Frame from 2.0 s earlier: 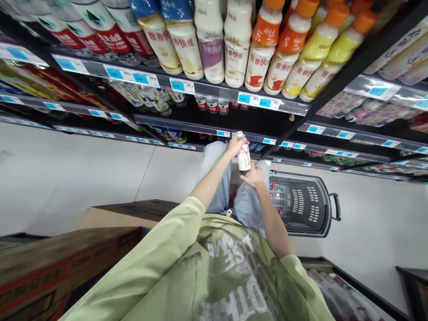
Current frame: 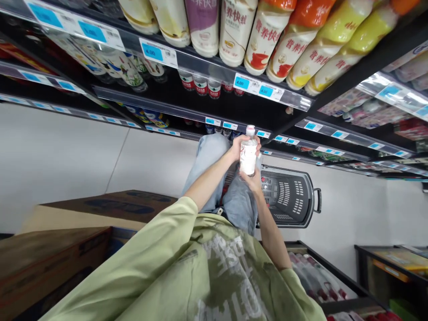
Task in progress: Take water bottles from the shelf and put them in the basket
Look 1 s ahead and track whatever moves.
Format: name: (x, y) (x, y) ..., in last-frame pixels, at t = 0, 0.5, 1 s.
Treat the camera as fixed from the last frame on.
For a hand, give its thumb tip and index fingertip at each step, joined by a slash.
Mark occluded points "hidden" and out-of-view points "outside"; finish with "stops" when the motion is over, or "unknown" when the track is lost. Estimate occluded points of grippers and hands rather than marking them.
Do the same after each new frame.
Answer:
left hand: (253, 135)/(257, 142) (262, 128)/(263, 139) unknown
right hand: (237, 169)/(242, 161) (240, 162)/(249, 157) (237, 163)/(249, 156)

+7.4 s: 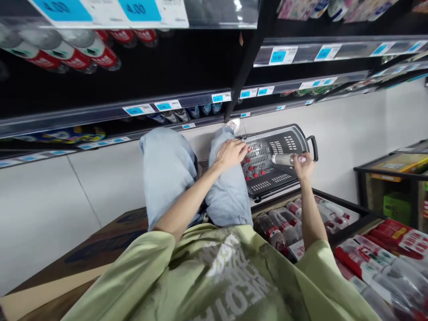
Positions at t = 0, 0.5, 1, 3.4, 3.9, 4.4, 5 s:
clear bottle with white label and pale pink cap: (286, 160) (278, 160) hidden (275, 172) stops
water bottle with red cap and red label: (97, 49) (97, 49) (97, 49) (97, 49) (93, 58) (105, 69) (184, 100)
left hand: (246, 147)/(243, 155) (236, 136)/(232, 148) (236, 133)/(232, 148) (227, 143)/(231, 142) (78, 51)/(74, 44) (117, 76)/(116, 64) (189, 102)/(183, 96)
right hand: (293, 153)/(297, 159) (281, 164)/(282, 163) unknown

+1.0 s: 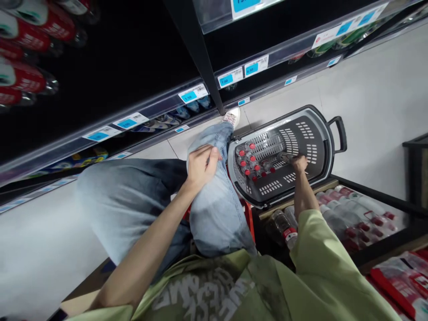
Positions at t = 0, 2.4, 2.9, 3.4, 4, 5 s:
water bottle with red cap and red label: outside outside (6, 86) (24, 97) (129, 119) (182, 157)
left hand: (217, 147)/(220, 162) (210, 160)/(216, 156) outside (37, 105)/(27, 88) (122, 127)/(116, 118) (170, 187)/(157, 174)

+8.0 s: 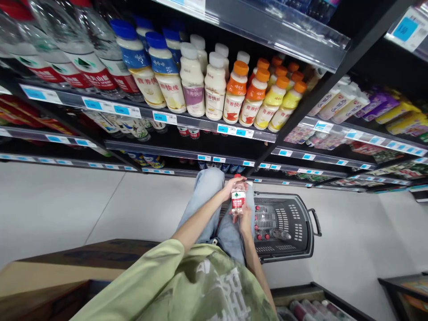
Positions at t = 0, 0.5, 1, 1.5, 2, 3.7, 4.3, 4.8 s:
water bottle with red cap and red label: (238, 196) (238, 196) (238, 196) (235, 202) (231, 209) (281, 237) (271, 231) hidden
left hand: (244, 178)/(246, 179) (244, 177)/(241, 178) (247, 180)/(243, 178) (251, 191)/(252, 188) (252, 203)/(248, 204) (253, 201)/(253, 204) stops
right hand: (243, 203)/(232, 207) (229, 205)/(242, 194) unknown

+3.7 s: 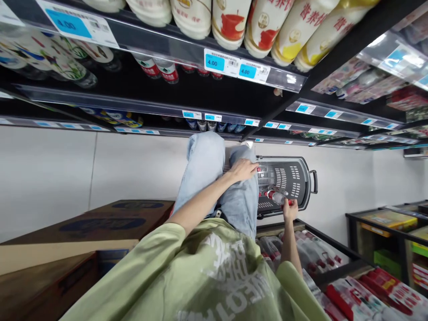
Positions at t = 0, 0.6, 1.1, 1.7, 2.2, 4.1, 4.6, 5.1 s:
water bottle with red cap and red label: (279, 198) (268, 190) hidden hidden hidden hidden hidden hidden
water bottle with red cap and red label: (167, 71) (167, 71) (167, 71) (167, 71) (167, 71) hidden (192, 89) (226, 130)
left hand: (255, 169)/(255, 171) (256, 172)/(256, 174) (255, 170)/(255, 173) (254, 171)/(255, 174) (245, 192)/(249, 188) unknown
right hand: (285, 197)/(288, 201) (267, 188)/(269, 188) unknown

